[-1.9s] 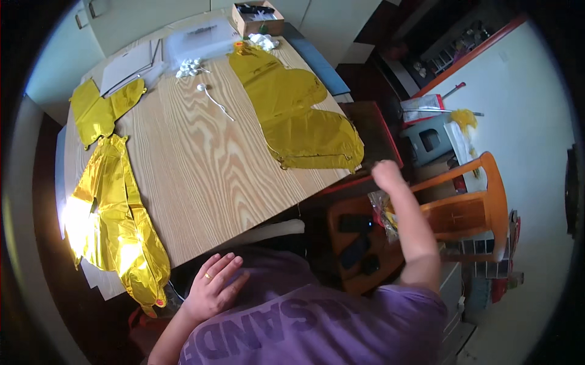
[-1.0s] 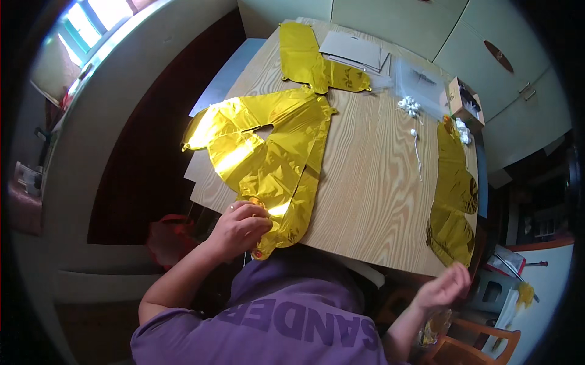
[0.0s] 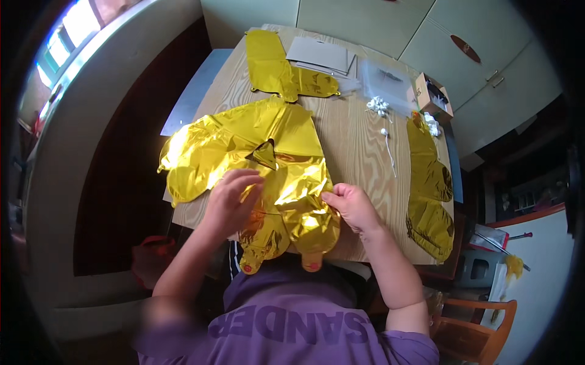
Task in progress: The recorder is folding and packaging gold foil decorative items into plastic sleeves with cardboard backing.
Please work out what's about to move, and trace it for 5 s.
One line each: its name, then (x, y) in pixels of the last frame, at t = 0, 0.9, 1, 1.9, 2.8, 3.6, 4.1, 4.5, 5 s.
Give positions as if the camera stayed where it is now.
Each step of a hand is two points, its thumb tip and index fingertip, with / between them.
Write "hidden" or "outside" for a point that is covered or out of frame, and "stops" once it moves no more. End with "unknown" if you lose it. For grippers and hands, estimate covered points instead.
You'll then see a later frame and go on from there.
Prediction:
gold foil letter A balloon: (291, 169) (295, 175) (283, 175) (239, 156) (36, 133) (320, 172) (333, 176) (332, 179) (359, 169)
left hand: (260, 191)/(259, 180) (271, 164)/(272, 166) (259, 164)/(260, 161) (198, 125)/(199, 131) (64, 89)/(76, 91) (357, 234)/(352, 221) (226, 160)/(219, 138) (201, 149)/(198, 132) (235, 154)/(229, 132)
right hand: (322, 196)/(322, 201) (324, 199)/(325, 198) (317, 201)/(319, 200) (270, 194)/(278, 169) (244, 156)/(268, 125) (348, 190)/(349, 178) (374, 180)/(388, 158) (347, 242)/(349, 208) (378, 185)/(379, 176)

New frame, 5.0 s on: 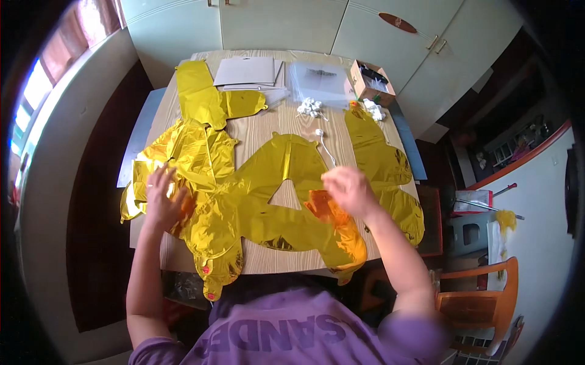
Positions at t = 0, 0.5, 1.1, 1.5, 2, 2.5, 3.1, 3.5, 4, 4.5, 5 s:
small white ribbon bundle: (319, 133) (323, 127) (326, 121) (333, 125) (330, 133) (294, 167) (293, 192) (289, 194) (280, 185) (286, 207) (288, 216)
left hand: (183, 190)/(173, 170) (240, 228)/(236, 205) (268, 230)/(262, 208) (281, 231)/(275, 210) (283, 201)/(279, 189) (297, 175)/(297, 156) (286, 193)/(287, 184) (287, 203)/(284, 189) (276, 187)/(274, 183) (279, 208)/(280, 205) (282, 216)/(284, 212)
right hand: (322, 189)/(323, 179) (320, 125)/(319, 124) (324, 124)/(332, 122) (337, 116)/(335, 115) (325, 127)/(329, 128) (298, 157)/(293, 161) (296, 192)/(296, 191) (292, 194)/(295, 194) (279, 214)/(273, 212) (280, 212)/(281, 213) (291, 200)/(287, 202)

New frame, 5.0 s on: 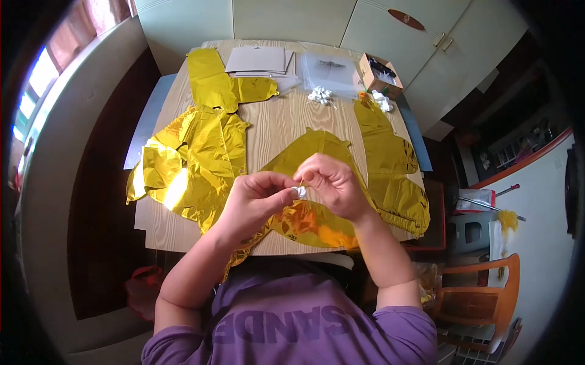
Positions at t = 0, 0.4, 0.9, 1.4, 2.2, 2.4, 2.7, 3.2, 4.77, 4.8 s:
small white ribbon bundle: (301, 192) (293, 184) (299, 191) (290, 179) (301, 194) (302, 190) (301, 180) (336, 116) (338, 107) (338, 107)
left hand: (294, 193)/(296, 190) (286, 184)/(287, 182) (291, 193)/(290, 188) (285, 182)/(283, 177) (293, 195)/(295, 190) (294, 190)/(294, 186) (294, 182)/(293, 181) (243, 189)/(245, 178) (367, 153)/(366, 143) (366, 153)/(364, 142)
right hand: (303, 178)/(300, 179) (298, 186)/(283, 190) (303, 183)/(306, 175) (292, 197)/(290, 194) (299, 177)/(301, 185) (304, 177)/(300, 179) (302, 184)/(301, 182) (337, 113)/(340, 115) (382, 142)/(384, 146) (385, 142)/(386, 146)

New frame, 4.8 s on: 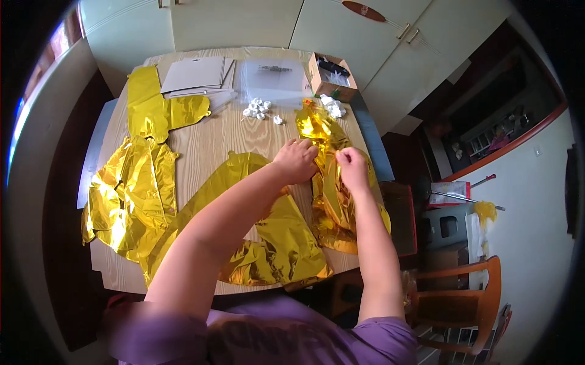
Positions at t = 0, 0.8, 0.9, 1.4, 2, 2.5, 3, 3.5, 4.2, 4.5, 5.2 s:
gold foil letter B balloon: (335, 178) (475, 292) (491, 296) (255, 188) (228, 205) (223, 201) (229, 205) (228, 212) stops
left hand: (315, 167)/(312, 155) (318, 186)/(318, 144) (324, 184)/(324, 144) (200, 225)/(205, 198) (165, 225)/(156, 190) (162, 220)/(150, 188) (200, 223)/(205, 189) (203, 229)/(207, 193) (165, 141)/(166, 139) (167, 131)/(165, 134) (158, 123)/(151, 124)
right hand: (337, 153)/(339, 157) (486, 272)/(488, 263) (476, 262)/(476, 254) (238, 175)/(243, 179) (234, 213)/(231, 181) (227, 211)/(224, 186) (250, 276)/(255, 258) (227, 209)/(234, 188) (205, 166)/(209, 151) (228, 129)/(228, 132) (219, 101)/(219, 101)

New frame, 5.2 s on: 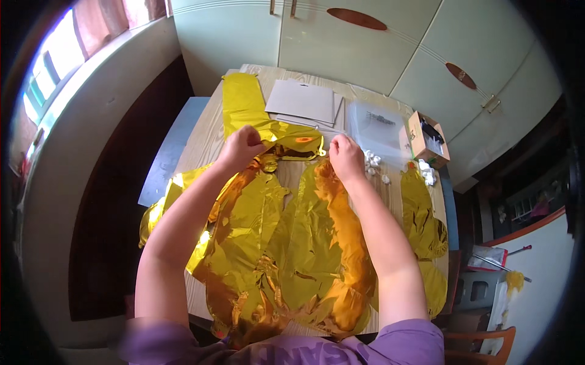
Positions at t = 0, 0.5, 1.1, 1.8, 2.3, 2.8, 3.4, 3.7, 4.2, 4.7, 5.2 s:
gold foil letter L balloon: (258, 126) (255, 130) (255, 116) (264, 99) (150, 56) (281, 158) (349, 279) (331, 273) (320, 289) (324, 286) (327, 292)
left hand: (264, 145)/(255, 144) (265, 174)/(272, 166) (265, 132)/(260, 133) (249, 108)/(246, 114) (129, 52)/(134, 52) (284, 206)/(288, 198) (310, 313)/(321, 285) (290, 288)/(299, 265) (289, 270)/(298, 253) (299, 296)/(310, 275) (305, 299)/(319, 277)
right hand: (332, 143)/(332, 143) (294, 166)/(294, 160) (280, 173)/(279, 172) (275, 153)/(283, 137) (261, 163)/(268, 145) (310, 192)/(308, 181) (385, 298)/(379, 287) (350, 326)/(344, 319) (341, 331)/(336, 323) (350, 359)/(358, 357) (367, 328)/(362, 327)

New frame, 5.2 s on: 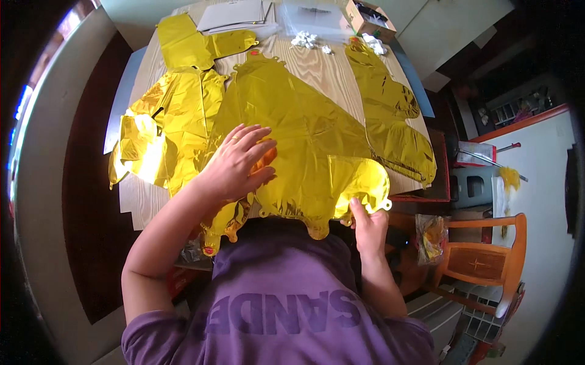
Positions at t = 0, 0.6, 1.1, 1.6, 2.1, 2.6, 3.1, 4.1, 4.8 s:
gold foil letter A balloon: (338, 130) (338, 130) (338, 130) (338, 130) (338, 130) (338, 130) (339, 139) (330, 142) (330, 143)
gold foil letter B balloon: (255, 57) (255, 57) (255, 57) (255, 57) (255, 57) (255, 57) (255, 57) (246, 53) (266, 51)
gold foil letter L balloon: (288, 155) (284, 143) (285, 145) (283, 145) (277, 140) (281, 141) (279, 136) (279, 135) (284, 139)
left hand: (270, 172)/(275, 142) (273, 179)/(287, 150) (272, 173)/(287, 150) (279, 156)/(292, 136) (300, 176)/(317, 161) (289, 152)/(298, 124) (276, 151)/(280, 123) (280, 151)/(280, 126) (231, 161)/(229, 136)
right hand: (353, 199)/(347, 200) (302, 211)/(301, 195) (328, 188)/(324, 174) (318, 195)/(314, 172) (328, 210)/(318, 193) (330, 214)/(319, 201) (314, 107)/(320, 92) (303, 124)/(296, 103) (318, 136)/(310, 103)

